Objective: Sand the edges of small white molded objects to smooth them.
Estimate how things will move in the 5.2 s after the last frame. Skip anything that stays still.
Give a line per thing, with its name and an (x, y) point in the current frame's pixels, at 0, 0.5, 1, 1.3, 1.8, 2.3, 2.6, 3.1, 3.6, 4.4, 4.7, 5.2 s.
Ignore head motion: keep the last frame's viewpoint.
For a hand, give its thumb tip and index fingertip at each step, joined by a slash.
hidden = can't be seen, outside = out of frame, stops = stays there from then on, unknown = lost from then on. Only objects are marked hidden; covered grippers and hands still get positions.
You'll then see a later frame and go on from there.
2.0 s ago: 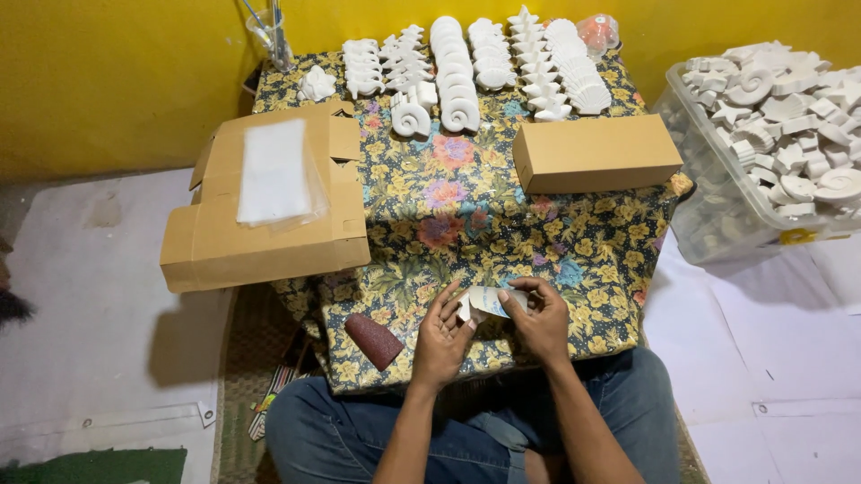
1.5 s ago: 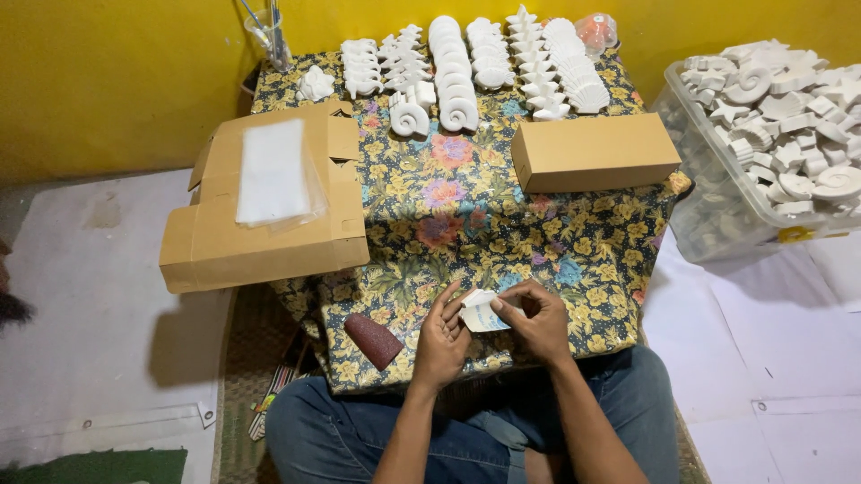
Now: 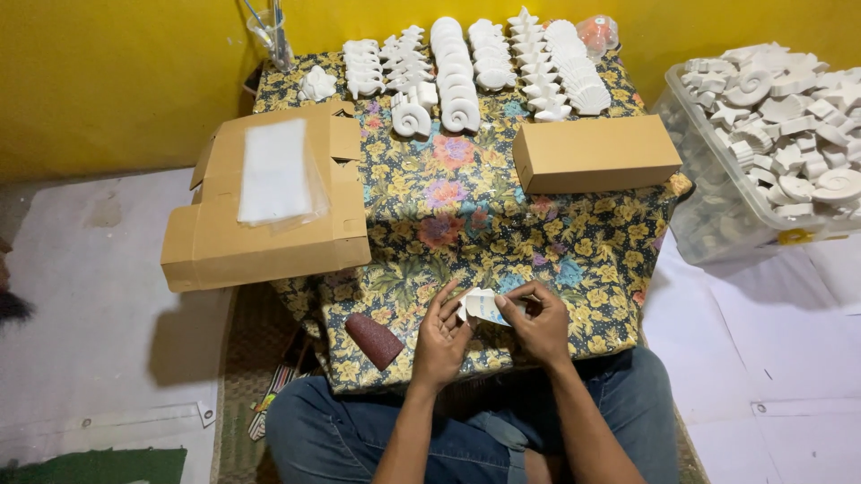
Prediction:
left hand: (477, 324)/(455, 283) (477, 326)/(454, 283) (477, 325)/(452, 283) (475, 323)/(452, 282) (473, 321)/(450, 282) (472, 320)/(448, 281) (476, 323)/(460, 287) stops

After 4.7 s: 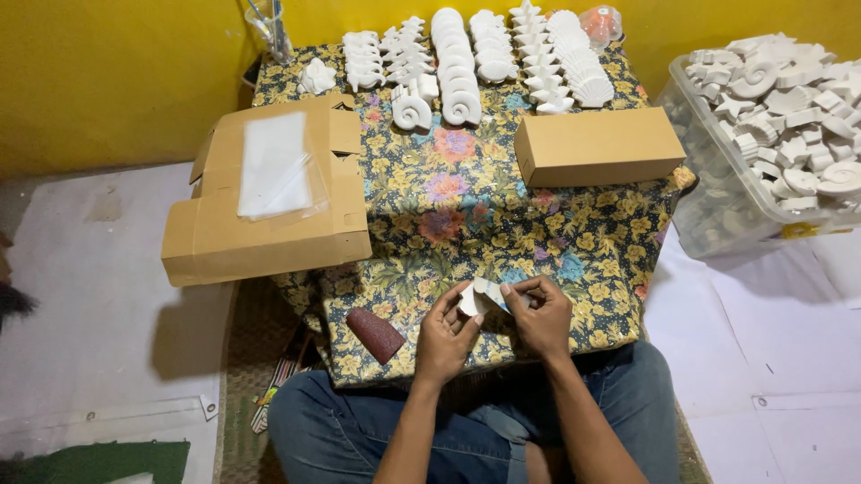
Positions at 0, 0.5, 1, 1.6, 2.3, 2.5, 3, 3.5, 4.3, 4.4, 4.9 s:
pale blue-white sandpaper piece: (491, 293) (482, 308) (493, 303) (487, 305) (492, 298) (482, 315) (487, 299) (488, 300) (488, 302) (480, 320) (485, 312)
left hand: (483, 322)/(466, 284) (491, 327)/(467, 284) (484, 326)/(469, 292) (488, 328)/(467, 296) (481, 320)/(457, 295) (476, 315)/(454, 294) (475, 317)/(449, 296) (476, 317)/(450, 298) (482, 325)/(461, 297) stops
right hand: (505, 286)/(511, 289) (496, 295)/(504, 298) (502, 293)/(512, 295) (495, 297)/(504, 296) (504, 291)/(513, 294) (493, 305)/(504, 306) (500, 292)/(510, 296) (500, 292)/(509, 294) (500, 293)/(510, 295) (492, 303)/(502, 304) (496, 300)/(506, 302)

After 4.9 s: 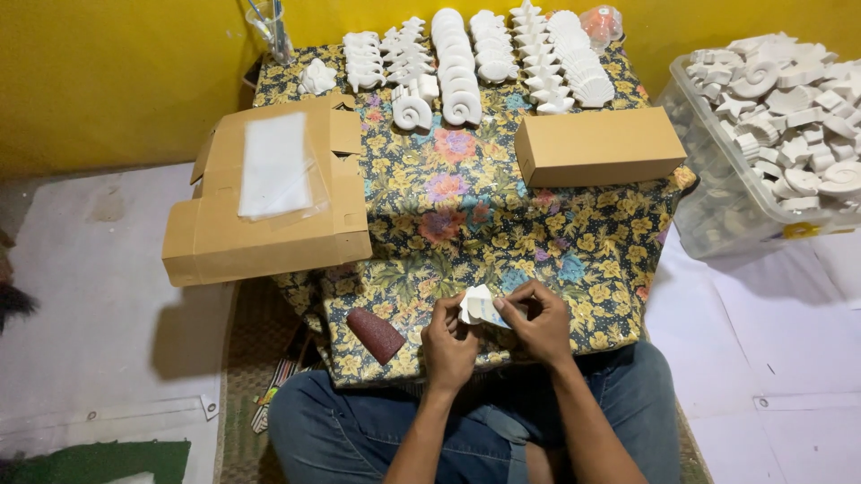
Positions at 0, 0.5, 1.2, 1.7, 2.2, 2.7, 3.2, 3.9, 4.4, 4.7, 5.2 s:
pale blue-white sandpaper piece: (487, 312) (482, 319) (495, 299) (490, 312) (494, 296) (486, 314) (480, 320) (493, 297) (485, 312) (480, 321) (483, 314)

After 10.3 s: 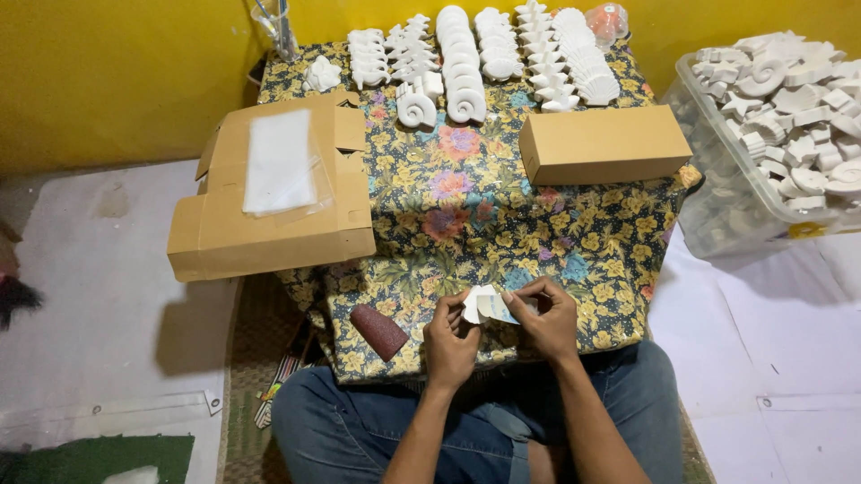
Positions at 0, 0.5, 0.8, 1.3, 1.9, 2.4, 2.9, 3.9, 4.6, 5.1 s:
left hand: (481, 322)/(468, 296) (486, 327)/(473, 302) (489, 326)/(473, 301) (485, 329)/(475, 303) (498, 331)/(479, 304) (484, 334)/(477, 306) (492, 332)/(478, 308) (488, 327)/(473, 309) stops

